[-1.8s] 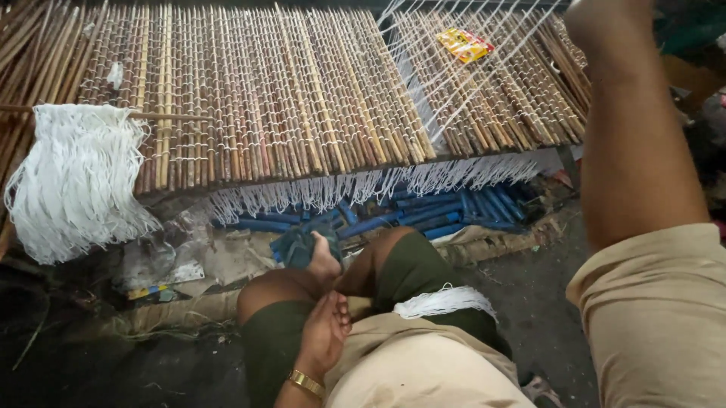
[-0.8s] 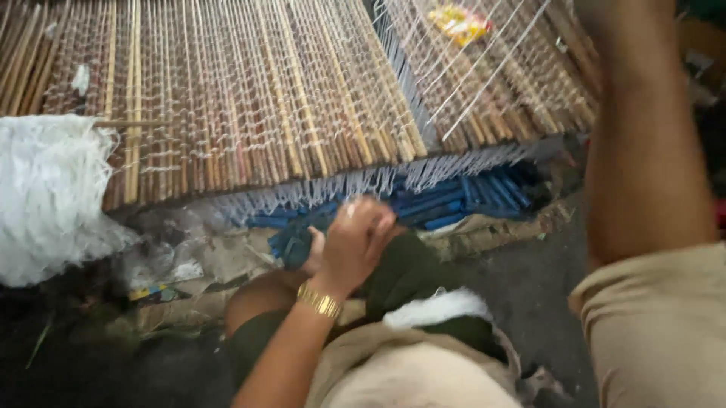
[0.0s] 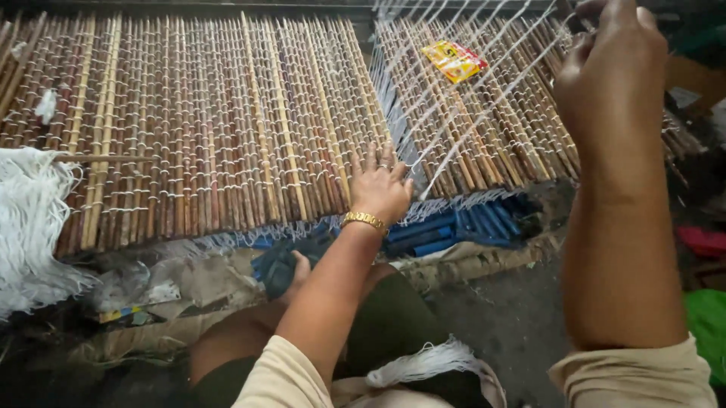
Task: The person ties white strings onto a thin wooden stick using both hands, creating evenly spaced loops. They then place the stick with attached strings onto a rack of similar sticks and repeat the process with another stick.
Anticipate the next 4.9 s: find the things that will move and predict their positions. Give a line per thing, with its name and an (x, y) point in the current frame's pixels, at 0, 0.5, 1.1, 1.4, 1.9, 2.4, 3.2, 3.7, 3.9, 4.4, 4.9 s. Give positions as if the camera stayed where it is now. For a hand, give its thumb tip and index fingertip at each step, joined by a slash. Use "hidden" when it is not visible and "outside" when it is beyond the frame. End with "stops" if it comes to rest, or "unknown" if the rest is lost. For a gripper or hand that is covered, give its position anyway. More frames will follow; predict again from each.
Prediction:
wooden stick with spaced white strings: (565, 14) (538, 24) (531, 35) (524, 43) (489, 75) (406, 98) (404, 103) (404, 98) (405, 103) stops
left hand: (415, 180)/(405, 163) (411, 180)/(402, 160) (386, 345)/(397, 330) (350, 346)/(359, 333) (333, 329)/(338, 316) (333, 328)/(339, 317) (329, 327)/(335, 319) stops
right hand: (588, 41)/(583, 19) (559, 60)/(552, 34) (554, 86)/(549, 68) (547, 94)/(544, 75) (505, 143)/(509, 121) (436, 178)/(438, 160) (419, 159)/(414, 150) (414, 147)/(411, 125) (418, 147)/(414, 127) (422, 147)/(419, 127) (366, 126)/(376, 112)

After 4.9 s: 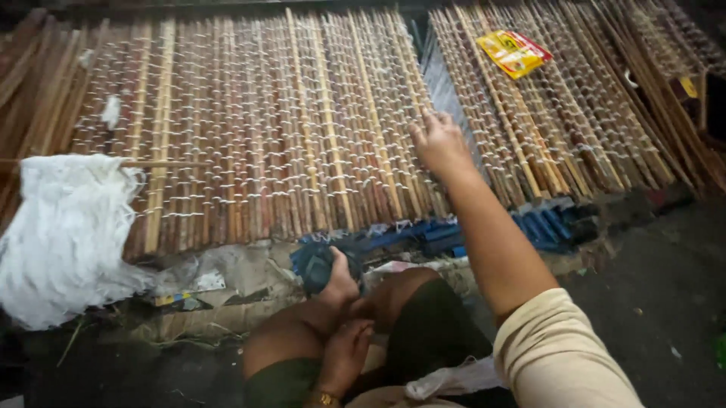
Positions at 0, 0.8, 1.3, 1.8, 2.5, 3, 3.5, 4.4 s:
wide batch of strung wooden sticks: (233, 125) (233, 125) (233, 125) (233, 125) (214, 128) (206, 132) (201, 130) (201, 140)
narrow batch of strung wooden sticks: (380, 113) (370, 111) (367, 105) (367, 105) (367, 105) (367, 105) (363, 110) (340, 112)
left hand: (368, 329)/(374, 324) (379, 331)/(385, 325) (357, 180)/(359, 175) (334, 110)/(328, 92) (319, 110)/(317, 93) (308, 113)/(308, 94) (318, 109)/(312, 87) (345, 115)/(343, 92)
right hand: (414, 126)/(425, 111) (378, 135)/(401, 114) (386, 125)/(404, 108) (394, 113)/(397, 86) (392, 118)/(395, 88) (390, 118)/(394, 88) (388, 120)/(390, 90) (366, 124)/(366, 90)

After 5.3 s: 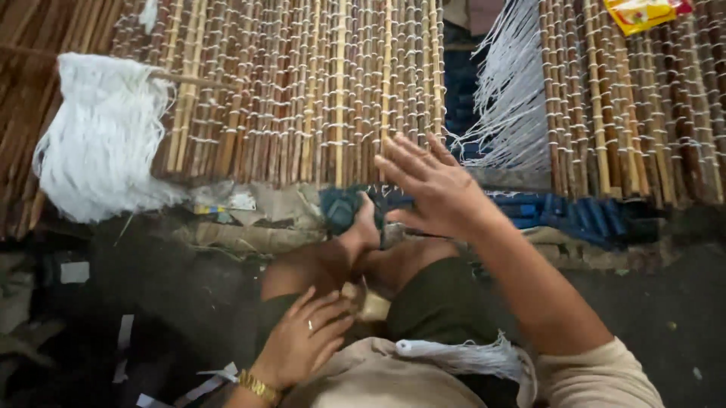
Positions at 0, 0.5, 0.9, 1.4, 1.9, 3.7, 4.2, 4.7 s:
thin light wooden stick: hidden hidden hidden hidden outside outside (313, 271) (363, 244)
small bundle of white strings: (459, 356) (459, 356) (459, 361) (459, 368) (438, 338) hidden outside outside
left hand: (344, 338)/(356, 320) (372, 352)/(381, 337) (404, 354)/(412, 331) (399, 360)/(401, 352) (371, 338)/(366, 338) unknown
right hand: (391, 206)/(380, 154) (393, 212)/(383, 162) (472, 326)/(471, 292) (711, 211)/(710, 198) outside outside (471, 270)/(446, 262) (510, 276)/(496, 257)

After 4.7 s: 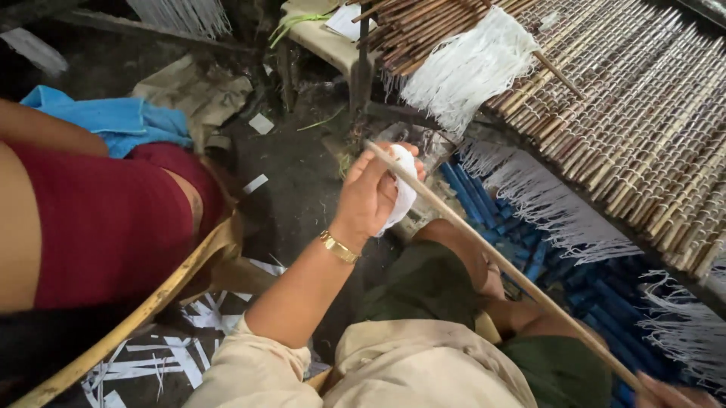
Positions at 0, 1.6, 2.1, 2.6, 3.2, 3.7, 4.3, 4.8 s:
thin light wooden stick: (510, 270) hidden (541, 299) (553, 335) (528, 301) (524, 296) (497, 287) (508, 290)
small bundle of white strings: (399, 187) (406, 184) (410, 187) (431, 202) (481, 277) (522, 310) (503, 314) (508, 320)
left hand: (390, 152)/(395, 154) (397, 156)/(403, 158) (398, 161)/(404, 163) (433, 171)/(439, 165) (514, 278)/(529, 276) (484, 248)/(500, 248) (477, 257)/(491, 265) (471, 262)/(473, 282)

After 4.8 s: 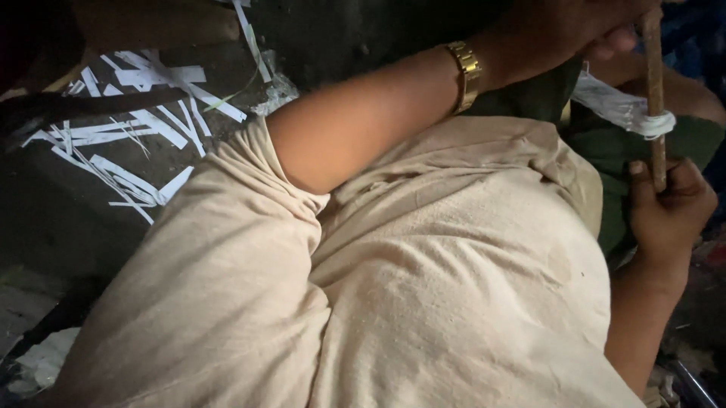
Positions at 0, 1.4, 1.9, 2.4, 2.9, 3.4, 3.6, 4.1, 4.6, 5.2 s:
thin light wooden stick: (652, 51) (652, 41) (636, 29) outside outside outside outside outside outside outside
small bundle of white strings: (618, 108) (620, 105) (615, 101) outside outside outside outside outside outside outside
left hand: (655, 0)/(608, 46) outside/(643, 13) outside/(632, 15) outside outside outside outside outside outside outside
right hand: (640, 163)/(658, 197) (635, 160)/(646, 188) (631, 158)/(640, 179) outside outside outside outside outside outside outside

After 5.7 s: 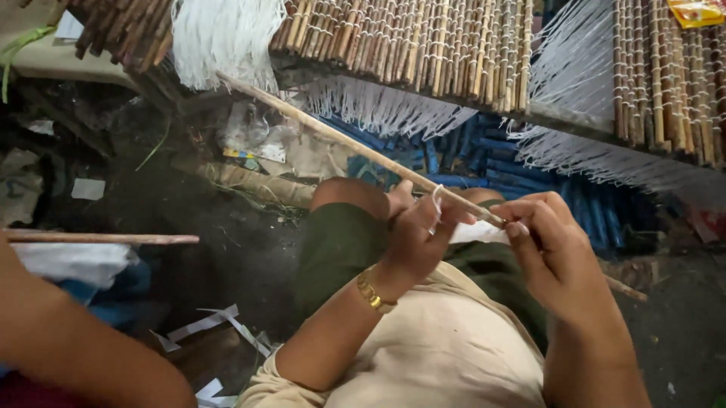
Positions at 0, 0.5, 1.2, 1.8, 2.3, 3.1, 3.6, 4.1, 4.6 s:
thin light wooden stick: (431, 188) (440, 185) (440, 189) (431, 193) (426, 185) (426, 174) (441, 187) (450, 194) (449, 178)
small bundle of white strings: (474, 232) (479, 235) (475, 240) (479, 243) (488, 246) (486, 238) (481, 240) (472, 253) (472, 236)
left hand: (461, 211)/(470, 210) (456, 210)/(470, 214) (506, 246)/(473, 232) (484, 232)/(471, 237) (495, 239)/(484, 233) (480, 235)/(472, 233) (465, 221)/(463, 201) (451, 211)/(438, 203) (377, 159)/(391, 173)
right hand: (513, 224)/(497, 214) (501, 221)/(502, 212) (520, 222)/(505, 214) (523, 220)/(505, 218) (527, 224)/(505, 217) (514, 228)/(506, 224) (518, 230)/(507, 219) (528, 228)/(503, 209) (508, 212)/(507, 203)

